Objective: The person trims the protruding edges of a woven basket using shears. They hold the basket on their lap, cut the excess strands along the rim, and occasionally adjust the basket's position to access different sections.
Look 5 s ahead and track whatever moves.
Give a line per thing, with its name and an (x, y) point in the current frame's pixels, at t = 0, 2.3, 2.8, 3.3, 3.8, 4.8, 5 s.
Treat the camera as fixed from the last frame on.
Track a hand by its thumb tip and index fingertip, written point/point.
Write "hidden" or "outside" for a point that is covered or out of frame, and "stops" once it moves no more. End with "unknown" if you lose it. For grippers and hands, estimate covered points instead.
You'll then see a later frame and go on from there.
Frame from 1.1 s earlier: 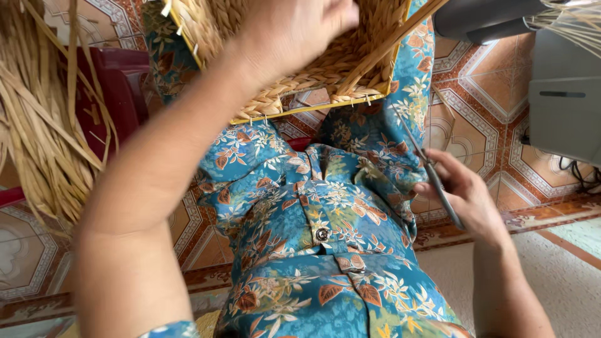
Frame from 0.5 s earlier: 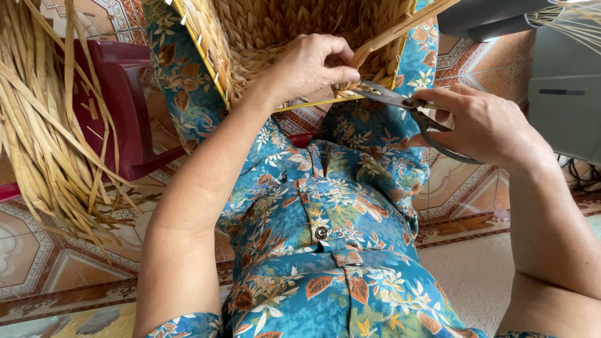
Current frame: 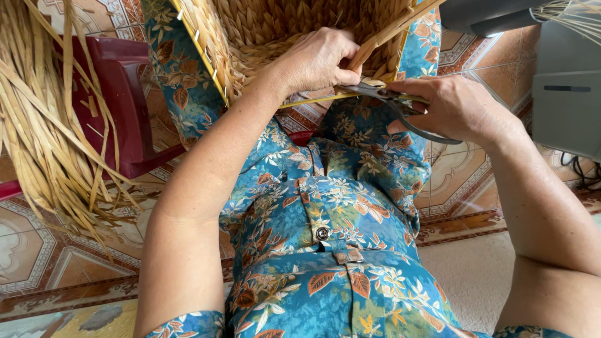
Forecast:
woven basket with yellow wire rim: (291, 28) (319, 44) (322, 43) (320, 42) (316, 42) stops
metal shears: (394, 101) (385, 113) (312, 107) (300, 106) (295, 105) stops
left hand: (354, 80)/(351, 70) (5, 25)/(39, 46) (252, 78)/(260, 67) (244, 73)/(256, 66) (252, 69)/(253, 70) stops
right hand: (393, 129)/(391, 85) (384, 150)/(385, 99) (307, 131)/(306, 90) (304, 124)/(296, 90) (306, 126)/(295, 93) (305, 125)/(294, 93) (301, 125)/(289, 92)

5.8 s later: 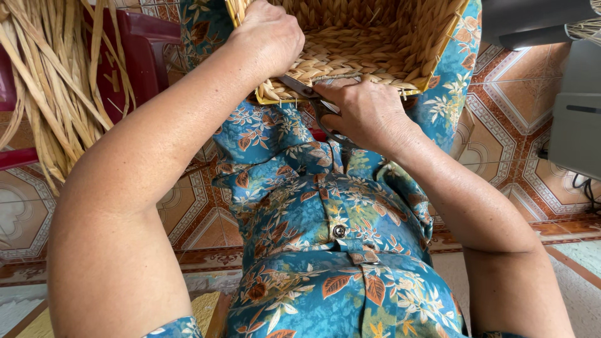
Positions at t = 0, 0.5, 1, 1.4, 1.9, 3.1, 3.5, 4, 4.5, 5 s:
metal shears: (316, 97) (317, 96) (317, 96) (315, 97) (430, 117) (427, 100) (427, 106) (411, 107) (397, 83) (389, 76)
left hand: (280, 53)/(279, 55) (278, 54)/(280, 50) (279, 54)/(280, 53) (288, 34)/(293, 30) (360, 35)/(361, 33) unknown
right hand: (324, 119)/(316, 83) (326, 121)/(320, 82) (327, 119)/(318, 84) (325, 120)/(317, 82) (433, 165)/(441, 110) (423, 128)/(432, 85) (426, 144)/(434, 95) (416, 141)/(419, 95) (391, 129)/(414, 77) (390, 102)/(401, 71)

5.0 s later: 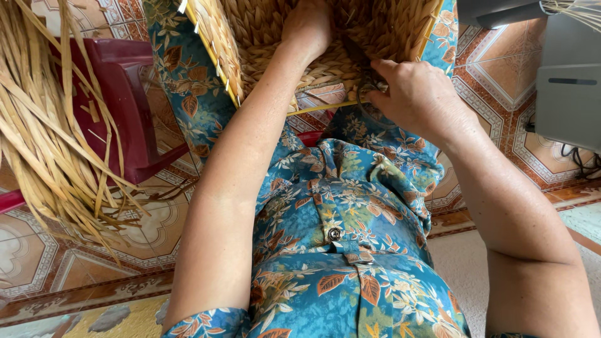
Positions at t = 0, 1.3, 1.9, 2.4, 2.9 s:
metal shears: (366, 69) (369, 80) (355, 62) stops
left hand: (317, 15)/(320, 5) (324, 18)/(332, 17) (330, 6)/(334, 4) (328, 2)/(332, 3) (327, 8)/(340, 4)
right hand: (371, 96)/(377, 62) (366, 117)/(379, 68) (350, 90)/(371, 67) (349, 81)/(374, 76) (355, 83)/(374, 71)

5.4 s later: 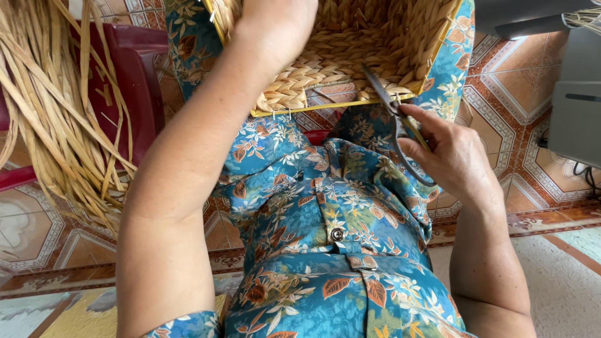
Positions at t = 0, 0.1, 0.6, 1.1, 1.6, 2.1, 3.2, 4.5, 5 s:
woven basket with yellow wire rim: (329, 39) (329, 39) (328, 34) (330, 37) (332, 32) (332, 32) (323, 28) stops
metal shears: (394, 115) (393, 115) (333, 76) (341, 79) (339, 73) (341, 74) (337, 71) (425, 60) (477, 80)
right hand: (398, 142)/(404, 103) (392, 142)/(396, 102) (339, 100)/(338, 67) (349, 97)/(342, 69) (344, 89)/(338, 63) (347, 92)/(341, 63) (342, 86)/(337, 60) (429, 89)/(436, 45) (454, 108)/(474, 74)

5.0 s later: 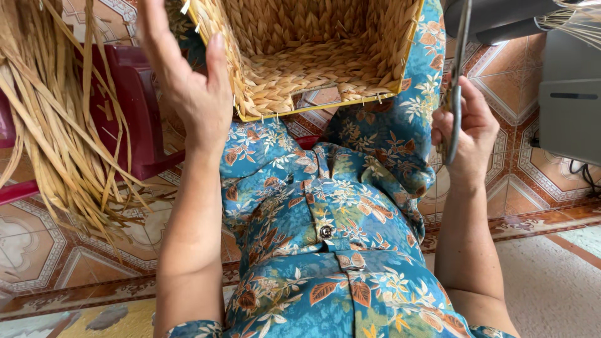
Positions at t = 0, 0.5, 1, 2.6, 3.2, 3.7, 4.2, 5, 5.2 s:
woven basket with yellow wire rim: (305, 42) (306, 38) (300, 39) (319, 25) hidden hidden (277, 35) stops
metal shears: (456, 84) (434, 89) (428, 98) (457, 74) (467, 86) (416, 104) (429, 105) (384, 84) (390, 89)
left hand: (216, 33)/outside (221, 12)/outside (320, 28)/(326, 28) outside unknown
right hand: (437, 112)/(453, 79) (420, 112)/(438, 80) (412, 123)/(433, 91) (438, 99)/(457, 66) (445, 114)/(472, 78) (413, 126)/(427, 90) (418, 129)/(436, 94) (393, 110)/(389, 72) (398, 111)/(392, 73)

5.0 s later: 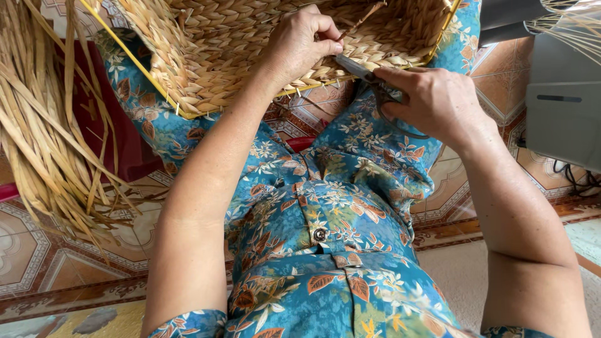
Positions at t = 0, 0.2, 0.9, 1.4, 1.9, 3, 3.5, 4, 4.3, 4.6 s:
metal shears: (376, 83) (381, 88) (388, 95) (417, 77) (386, 61) (403, 73) (395, 77) (400, 82) (368, 65) (352, 54)
left hand: (340, 47)/(335, 42) (331, 15)/(330, 15) (341, 63)/(339, 61) (319, 22)/(322, 11) (353, 16)/(347, 15) unknown
right hand: (385, 109)/(380, 71) (389, 110)/(383, 72) (396, 123)/(389, 82) (416, 118)/(425, 66) (385, 98)/(395, 48) (402, 113)/(415, 64) (391, 114)/(411, 69) (400, 116)/(408, 72) (379, 94)/(380, 54) (354, 77)/(357, 40)

